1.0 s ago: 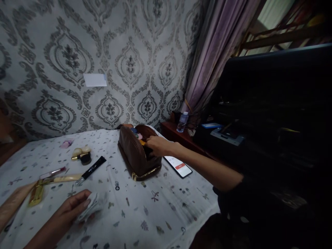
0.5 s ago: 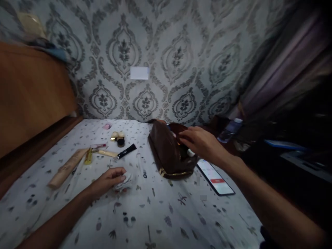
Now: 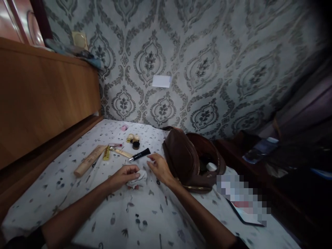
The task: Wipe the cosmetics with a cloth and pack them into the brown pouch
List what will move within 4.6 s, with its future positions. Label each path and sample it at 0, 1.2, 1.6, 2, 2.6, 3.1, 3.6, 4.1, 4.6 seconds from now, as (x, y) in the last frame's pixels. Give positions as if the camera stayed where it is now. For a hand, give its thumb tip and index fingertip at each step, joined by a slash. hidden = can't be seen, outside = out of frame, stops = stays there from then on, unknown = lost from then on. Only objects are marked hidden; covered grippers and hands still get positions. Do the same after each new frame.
white cloth: (138, 178) (139, 181) (138, 184) (140, 181) (140, 183) (144, 183) stops
small pink cosmetic item: (124, 128) (124, 128) (124, 128) (124, 128) (124, 128) (124, 128) (125, 130) (127, 132) (125, 151)
left hand: (142, 174)/(140, 177) (143, 179)/(140, 182) (142, 180)/(140, 182) (143, 180)/(141, 182) (144, 183)/(141, 182) (144, 184)/(143, 184) (142, 184)/(147, 182) (143, 184)/(144, 183) (142, 182)/(141, 183)
right hand: (148, 161)/(146, 157) (159, 150)/(154, 149) (156, 150)/(152, 149) (145, 152)/(141, 153) (140, 155)/(138, 155) (129, 133)/(128, 136) (118, 131)/(120, 128) (127, 130)/(128, 131) (132, 152)/(130, 152)

